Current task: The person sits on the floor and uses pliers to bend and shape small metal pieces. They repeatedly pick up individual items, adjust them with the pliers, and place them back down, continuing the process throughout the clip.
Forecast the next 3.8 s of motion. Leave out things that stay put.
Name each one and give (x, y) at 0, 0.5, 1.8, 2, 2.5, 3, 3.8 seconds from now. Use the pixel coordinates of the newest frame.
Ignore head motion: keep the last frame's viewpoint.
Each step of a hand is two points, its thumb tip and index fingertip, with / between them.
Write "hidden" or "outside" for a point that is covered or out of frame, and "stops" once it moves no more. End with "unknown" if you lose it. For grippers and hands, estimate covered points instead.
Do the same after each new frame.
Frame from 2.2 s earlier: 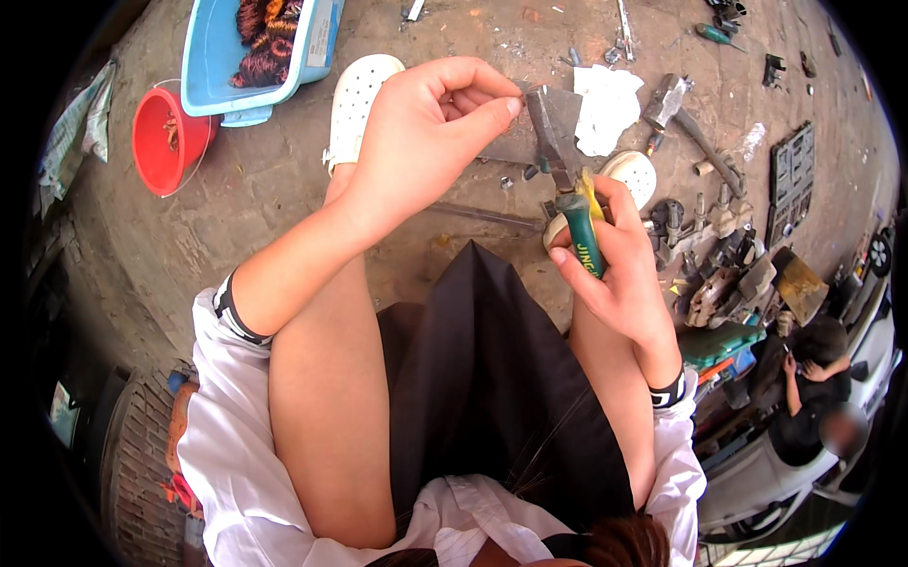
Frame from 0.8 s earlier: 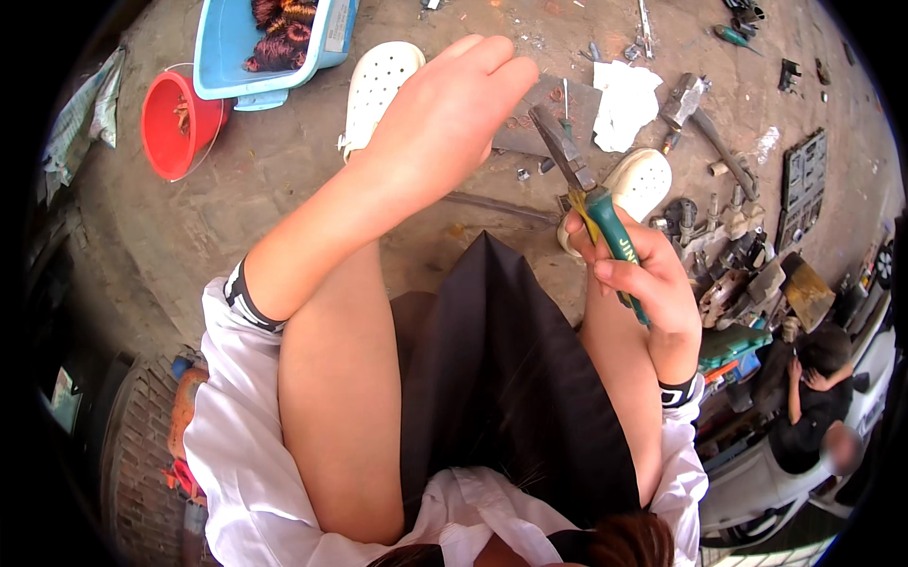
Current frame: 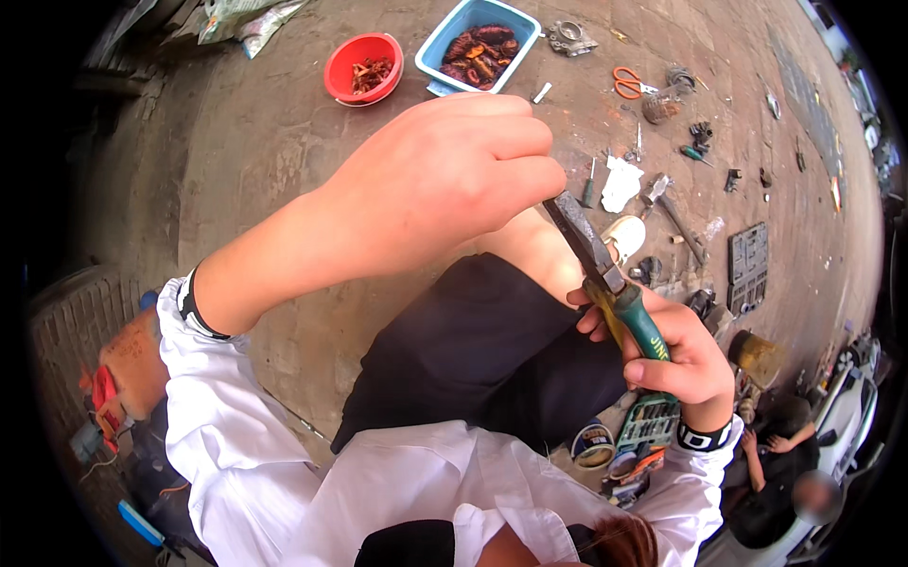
green and yellow pliers: (614, 291) (459, 400) (442, 338) (429, 306) (412, 299) (398, 306) (405, 372)
short thin copper wire: hidden hidden (335, 324) (376, 359) (380, 363) (349, 365) (321, 285)
left hand: (516, 192)/(540, 176) (291, 314)/(290, 314) (333, 347)/(336, 340) (367, 367)/(369, 362) (361, 359)/(369, 341) (332, 348)/(349, 341) (307, 284)/(321, 283)
right hand: (628, 376)/(622, 362) (489, 469)/(473, 449) (424, 423)/(412, 399) (389, 369)/(379, 349) (383, 371)/(384, 361) (388, 385)/(384, 375) (412, 444)/(407, 440)

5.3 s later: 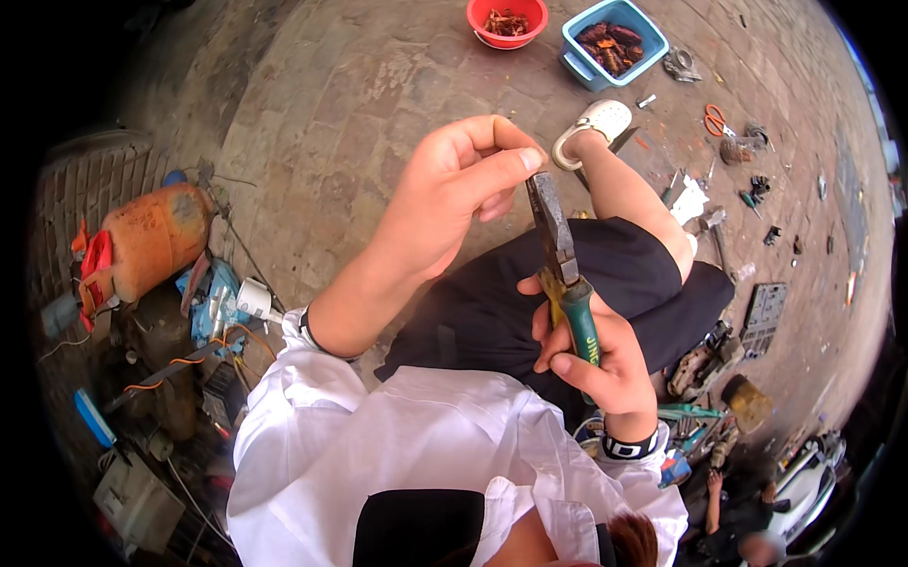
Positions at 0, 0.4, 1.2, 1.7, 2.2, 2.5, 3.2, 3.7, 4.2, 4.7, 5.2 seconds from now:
green and yellow pliers: (570, 291) (565, 303) (566, 310) (624, 210) (652, 210) (677, 216) (657, 207) (673, 211) (673, 222) (666, 212) (667, 212)
short thin copper wire: (541, 164) hidden hidden (554, 226) (562, 235) (573, 245) (567, 249) (583, 247) (573, 258) (583, 256) (576, 250)
left hand: (533, 157)/(542, 160) (490, 121)/(505, 135) (478, 111)/(480, 128) (549, 206)/(534, 210) (555, 221)/(543, 218) (555, 237)/(555, 231) (556, 227)/(539, 242) (557, 244)/(573, 224) (546, 247)/(567, 237) (547, 246)/(573, 237) (552, 245)/(565, 235)
right hand: (556, 364)/(548, 363) (554, 381)/(543, 381) (557, 378)/(548, 384) (557, 274)/(551, 258) (566, 268)/(567, 263) (576, 268)/(586, 255) (564, 270)/(571, 258) (581, 262)/(584, 255) (576, 278)/(583, 268) (581, 276)/(583, 266) (587, 272)/(592, 262)

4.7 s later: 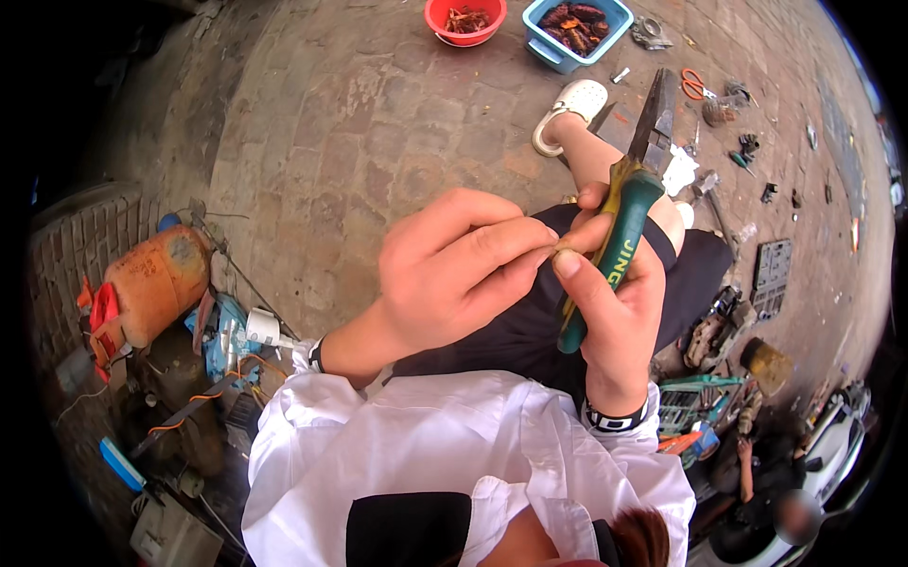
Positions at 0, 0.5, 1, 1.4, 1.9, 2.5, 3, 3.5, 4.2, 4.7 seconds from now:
green and yellow pliers: (636, 186) (636, 185) (631, 186) (623, 181) (625, 184) (646, 188) (631, 183) (637, 186) (668, 191) (666, 194)
short thin copper wire: (555, 245) (546, 240) (538, 240) (546, 261) (541, 247) (551, 251) (555, 254) (555, 244) (580, 242) (577, 256)
left hand: (517, 240)/(538, 228) (521, 239)/(532, 226) (511, 241)/(521, 226) (516, 257)/(538, 249) (507, 248)/(527, 237) (528, 254)/(538, 240) (530, 253)/(534, 242) (524, 239)/(533, 217) (550, 260)/(546, 249) (553, 260)/(568, 247)
right hand: (556, 265)/(557, 255) (562, 260)/(566, 249) (553, 264)/(557, 248) (555, 274)/(559, 263) (556, 273)/(559, 251) (563, 260)/(570, 255) (573, 262)/(579, 265) (583, 258)/(587, 261) (592, 253)/(594, 238) (578, 267)/(583, 250)

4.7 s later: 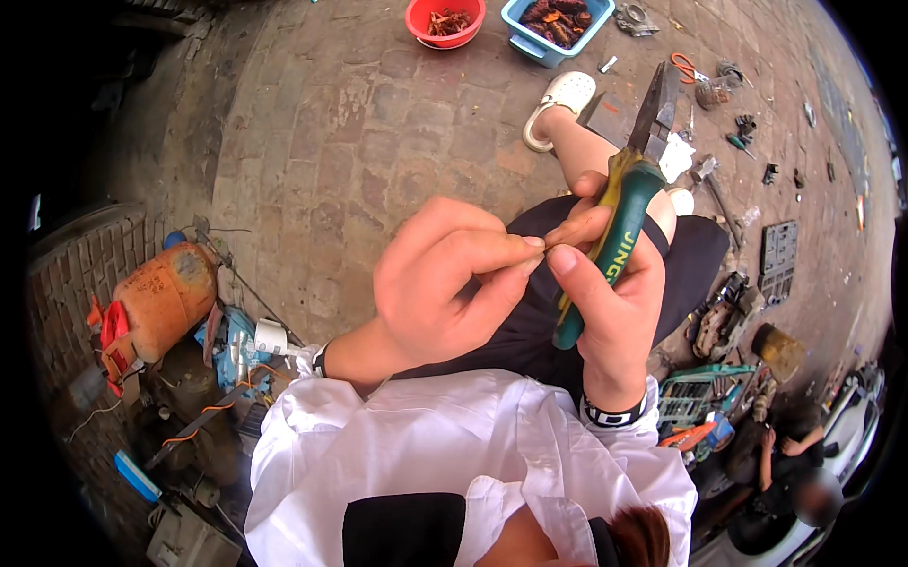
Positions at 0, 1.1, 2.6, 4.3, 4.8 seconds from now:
green and yellow pliers: (636, 177) (642, 181) (714, 211) hidden hidden
short thin copper wire: (545, 249) (539, 234) (605, 230) (589, 114) (599, 111)
left hand: (521, 254)/(530, 240) (525, 242)/(520, 239) (597, 237)/(623, 219) (594, 112)/(595, 107) (600, 111)/(613, 114)
right hand: (547, 260)/(551, 242) (545, 245)/(550, 228) (633, 241)/(638, 234) unknown

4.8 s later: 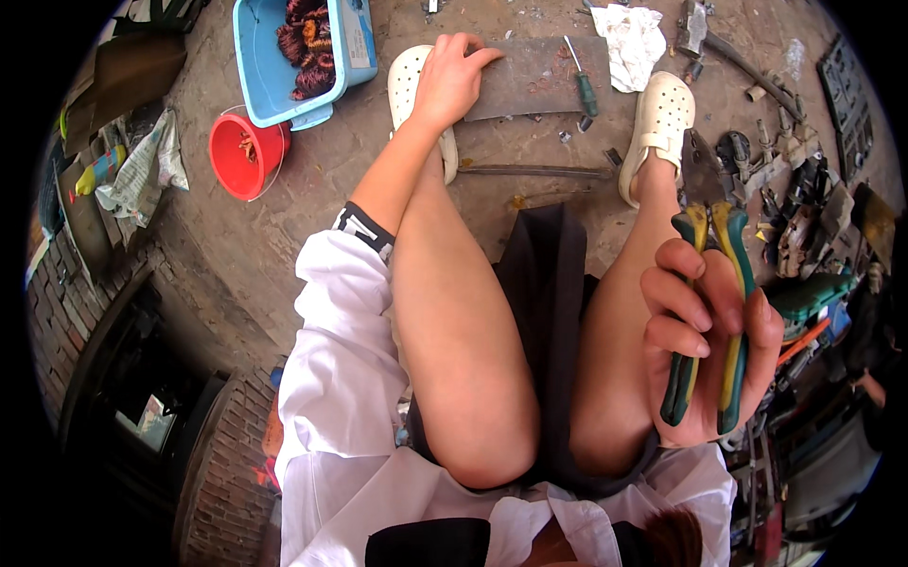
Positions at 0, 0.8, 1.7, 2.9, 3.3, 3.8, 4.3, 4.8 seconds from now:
green and yellow pliers: hidden (714, 242) (715, 251) (694, 560) outside outside (428, 526) (441, 513)
short thin copper wire: (474, 73) (474, 73) hidden (527, 469) (428, 560) (402, 553) (334, 503) (329, 505)
left hand: (478, 66)/(497, 54) (318, 545)/(400, 443) (521, 68)/(509, 60) (485, 513)/(478, 511) (410, 558)/(420, 556) (384, 556)/(395, 557) (333, 524)/(347, 520) (334, 526)/(341, 524)

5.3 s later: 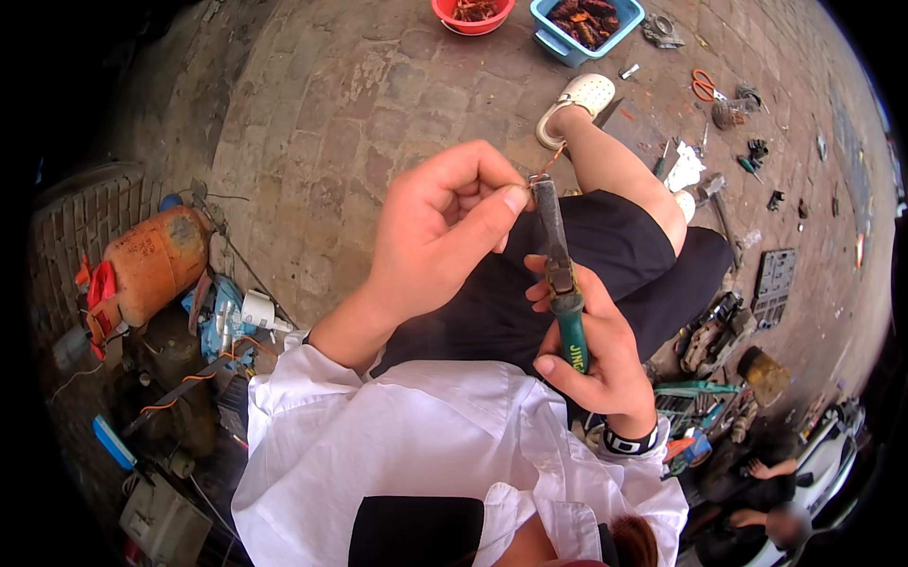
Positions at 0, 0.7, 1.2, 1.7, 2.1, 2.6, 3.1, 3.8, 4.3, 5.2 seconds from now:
green and yellow pliers: (565, 301) (561, 307) (555, 304) (553, 283) (542, 291) (538, 295) (542, 297) (544, 290) (545, 282) (522, 246)
short thin copper wire: (549, 164) (533, 188) (513, 182) (500, 140) (515, 151) (505, 162) (506, 160) (520, 154) (518, 149) (471, 127)
left hand: (517, 199)/(515, 208) (500, 174)/(516, 179) (502, 146)/(523, 165) (485, 109)/(509, 128) (494, 115)/(519, 137) (474, 123)/(500, 143) (479, 114)/(506, 136) (495, 121)/(518, 135) (493, 124)/(517, 133) (434, 116)/(459, 123)
right hand: (537, 364)/(551, 350) (540, 357)/(554, 345) (539, 368)/(551, 363) (545, 367)/(567, 361) (519, 362)/(549, 359) (513, 356)/(539, 352) (508, 349)/(531, 347) (509, 346)/(533, 344) (527, 354)/(547, 354) (532, 334)/(548, 343)

